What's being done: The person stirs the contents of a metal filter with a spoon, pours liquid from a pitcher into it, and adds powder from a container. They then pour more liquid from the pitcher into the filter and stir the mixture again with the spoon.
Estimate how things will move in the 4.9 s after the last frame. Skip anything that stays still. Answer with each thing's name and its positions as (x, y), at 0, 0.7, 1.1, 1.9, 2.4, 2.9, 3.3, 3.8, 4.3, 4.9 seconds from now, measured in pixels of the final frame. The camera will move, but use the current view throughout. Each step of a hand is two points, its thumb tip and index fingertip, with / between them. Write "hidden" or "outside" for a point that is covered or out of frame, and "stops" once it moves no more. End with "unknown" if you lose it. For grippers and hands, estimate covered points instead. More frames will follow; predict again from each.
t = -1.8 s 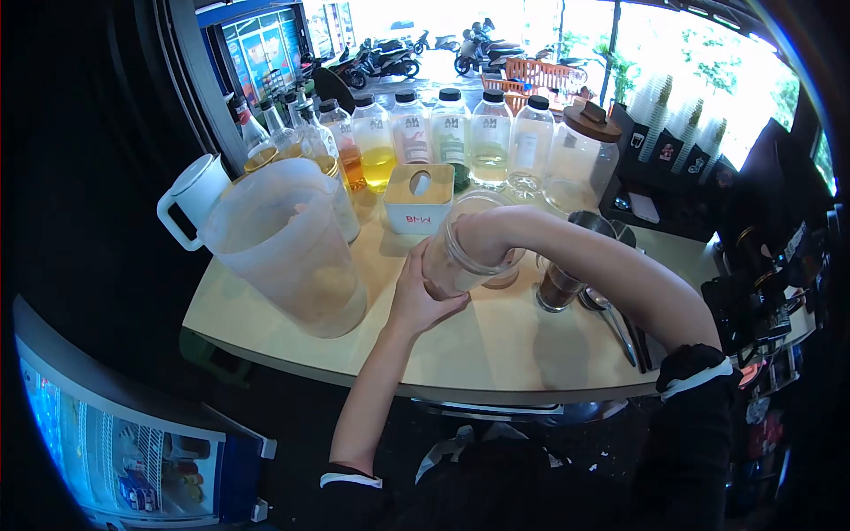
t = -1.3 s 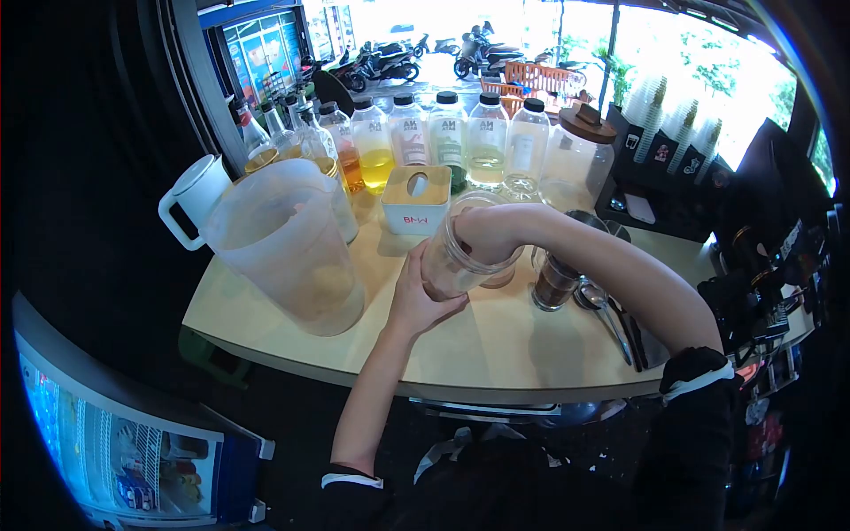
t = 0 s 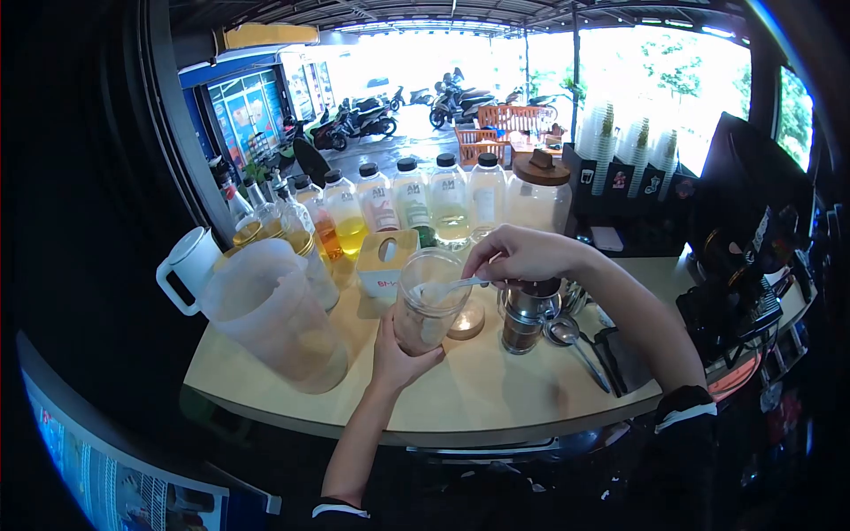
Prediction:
clear plastic powder jar: (428, 303) (411, 299) stops
white plastic scoop: (441, 288) (547, 268) (555, 272) (559, 269) (553, 284) (433, 247) (418, 320) hidden hidden hidden
small steel pitcher: (575, 295) (575, 295) (575, 295) (575, 295) (575, 295) (575, 295) (575, 295) (575, 295) (575, 295) (593, 276)
left hand: (440, 348)/(404, 304) (444, 348)/(414, 302) (445, 349)/(411, 302) (445, 351)/(416, 305) (444, 347)/(413, 303) (443, 349)/(401, 305) (441, 351)/(401, 304) (417, 330)/(358, 290) (514, 299)/(506, 267) (530, 316)/(507, 275)
right hand: (480, 275)/(468, 278) (587, 263)/(580, 262) (596, 269)/(590, 267) (604, 270)/(596, 267) (600, 282)/(591, 279) (486, 232)/(475, 227) (422, 254)/(421, 253) (561, 253)/(560, 239) (598, 286)/(601, 276) (597, 295)/(594, 303)

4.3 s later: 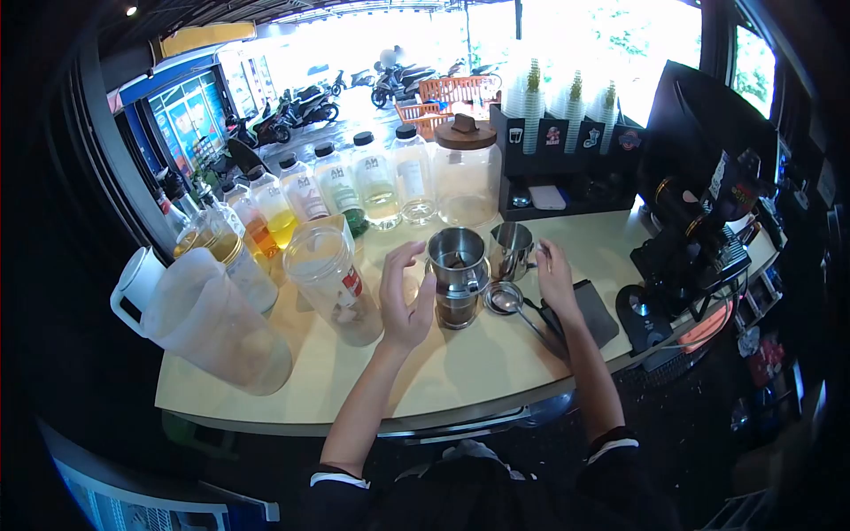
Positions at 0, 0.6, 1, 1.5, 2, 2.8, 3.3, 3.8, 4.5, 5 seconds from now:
small steel pitcher: (510, 250) (525, 234) (538, 244) (526, 196) (501, 188) (493, 188) (492, 188) (493, 188) stops
left hand: (433, 274)/(419, 242) (455, 290)/(431, 248) (464, 294)/(432, 251) stops
right hand: (538, 248)/(541, 237) (537, 258)/(535, 267) (558, 250)/(558, 262) (539, 189)/(553, 193) (503, 187)/(519, 183) (493, 181)/(508, 177) (490, 180)/(506, 174) (493, 177)/(511, 171) (489, 179)/(502, 172) (491, 183)/(507, 177)

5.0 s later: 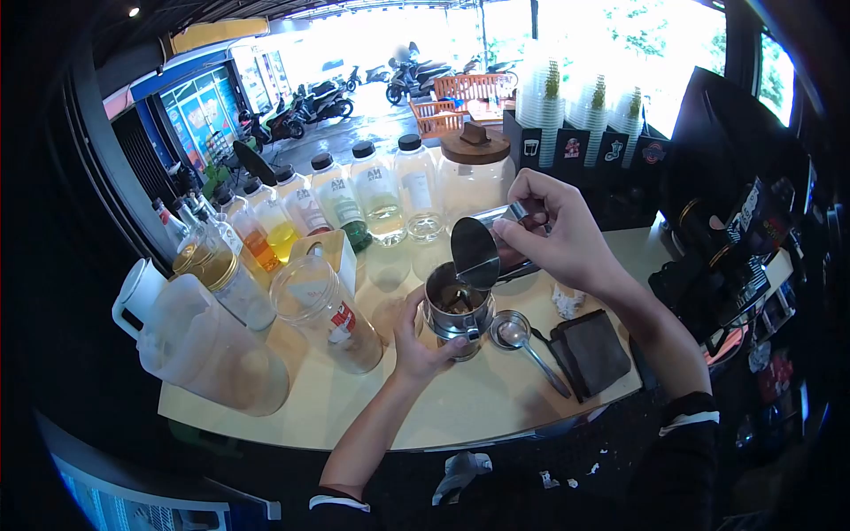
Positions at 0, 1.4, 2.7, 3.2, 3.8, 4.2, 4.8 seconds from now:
small steel pitcher: (493, 248) (498, 254) (514, 273) (511, 276) (514, 265) stops
metal spoon: (531, 353) (531, 353) (531, 353) (531, 353) (534, 344) (559, 297) (469, 294)
left hand: (467, 336)/(435, 282) (465, 336)/(432, 284) (463, 334)/(433, 281) (449, 331)/(424, 274) (489, 336)/(426, 296) (463, 356)/(441, 292) (450, 360)/(399, 289)
right hand: (498, 222)/(517, 214) (502, 230)/(524, 221) (535, 251)/(544, 253) (538, 261)/(542, 261) (548, 356)/(543, 340) (576, 324)/(571, 306) (508, 300)/(493, 288)

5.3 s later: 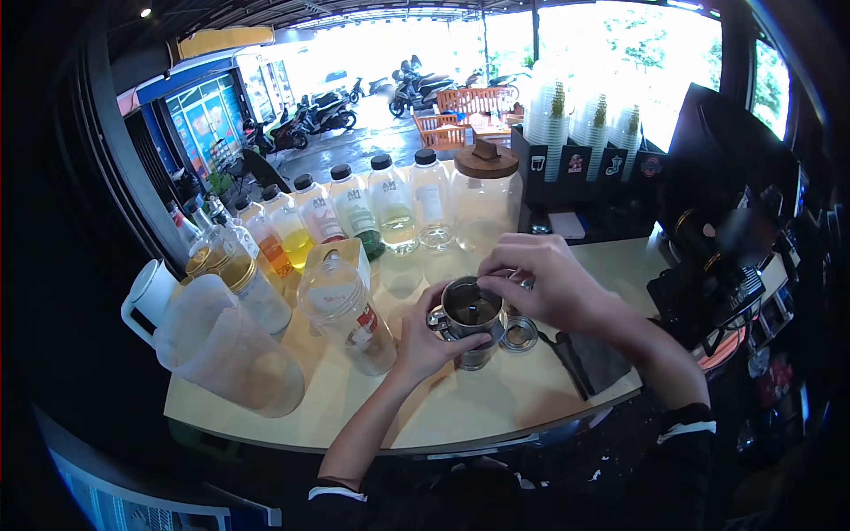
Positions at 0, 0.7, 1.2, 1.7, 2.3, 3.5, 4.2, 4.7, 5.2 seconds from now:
metal coffee filter: (471, 311) (471, 310) (470, 311) (471, 310) (470, 309) (470, 309) (477, 302) (479, 295) (476, 294)
metal spoon: (486, 284) (475, 305) (472, 305) (488, 299) (510, 286) (508, 290) (510, 281) (524, 276) (529, 286)
left hand: (488, 334)/(456, 280) (484, 338)/(463, 287) (483, 338)/(462, 287) (485, 338)/(463, 288) (486, 333)/(452, 275) (486, 335)/(458, 281) (481, 332)/(464, 269) (479, 329)/(469, 259) (472, 328)/(470, 258)
right hand: (493, 278)/(499, 277) (494, 306)/(492, 299) (494, 300)/(490, 294) (504, 305)/(495, 293) (525, 303)/(510, 293) (524, 296)/(512, 290) (540, 303)/(529, 297) (556, 289)/(544, 284) (559, 263)/(541, 273)

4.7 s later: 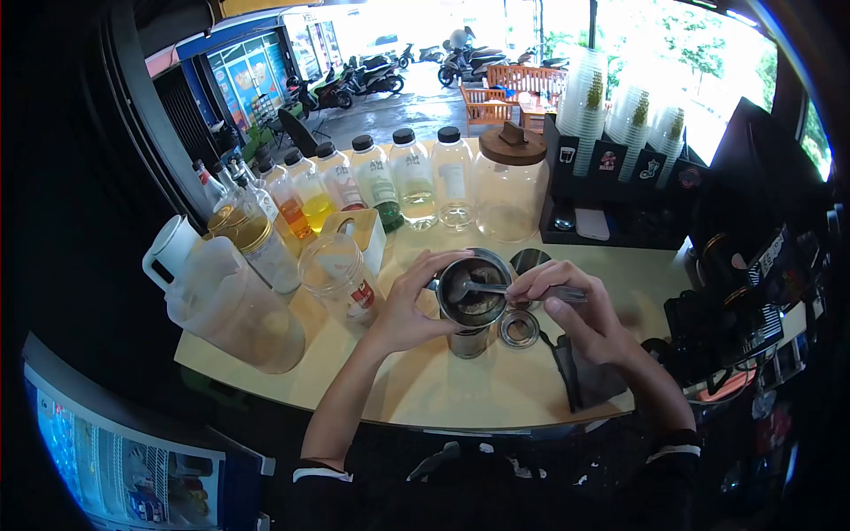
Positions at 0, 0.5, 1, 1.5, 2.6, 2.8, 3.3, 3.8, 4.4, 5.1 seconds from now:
metal coffee filter: (473, 289) (468, 288) (469, 288) (470, 286) (462, 287) (460, 290) (461, 292) (458, 295) (458, 294) (459, 304)
metal spoon: (498, 288) (500, 300) (503, 288) (491, 295) (476, 307) (480, 301) (482, 305) (485, 305) (489, 278) (477, 284)
left hand: (467, 323)/(467, 251) (460, 322)/(465, 252) (467, 322)/(464, 250) (468, 317)/(460, 248) (458, 319)/(452, 248) (458, 323)/(452, 251) (453, 323)/(458, 250) (451, 323)/(454, 256) (461, 322)/(444, 254) (460, 315)/(429, 236)
right hand: (543, 302)/(532, 295) (550, 276)/(529, 282) (558, 285)/(540, 290) (523, 338)/(510, 323) (511, 347)/(501, 331) (512, 348)/(504, 325) (529, 324)/(515, 316) (533, 306)/(516, 302) (528, 293)/(518, 284) (497, 302)/(495, 287)

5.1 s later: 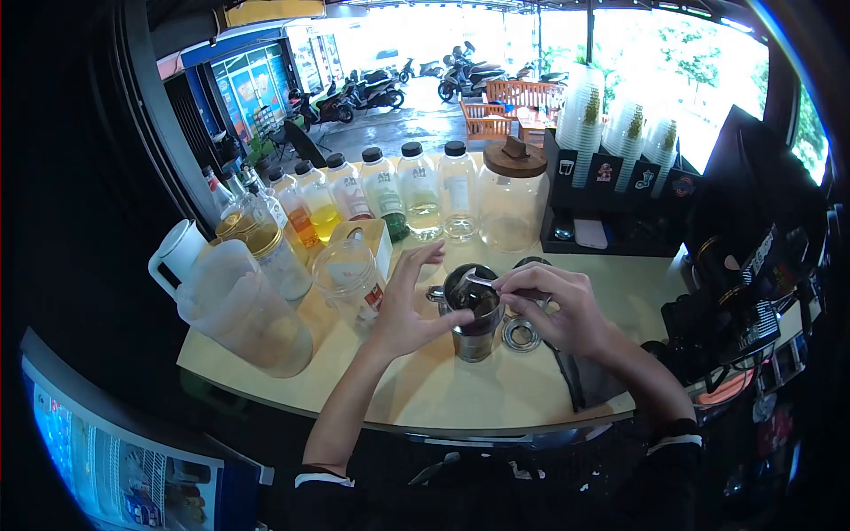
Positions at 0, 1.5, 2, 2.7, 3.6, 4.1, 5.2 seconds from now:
small steel pitcher: (530, 269) (540, 250) (515, 250) (504, 255) (492, 253) (495, 244) (485, 251)
metal spoon: (487, 283) (431, 271) (426, 276) (429, 278) (414, 277) (414, 281) (414, 291)
left hand: (470, 314)/(442, 240) (432, 260)/(423, 256) (428, 266)/(419, 262) (431, 267)/(423, 263) (419, 267)/(408, 264) (421, 275)/(410, 273) (420, 285)/(411, 285)
right hand: (506, 299)/(504, 285) (567, 220)/(569, 231) (526, 219)/(539, 226) (506, 233)/(528, 226) (497, 227)/(517, 225) (495, 222)/(515, 218) (484, 230)/(505, 226)

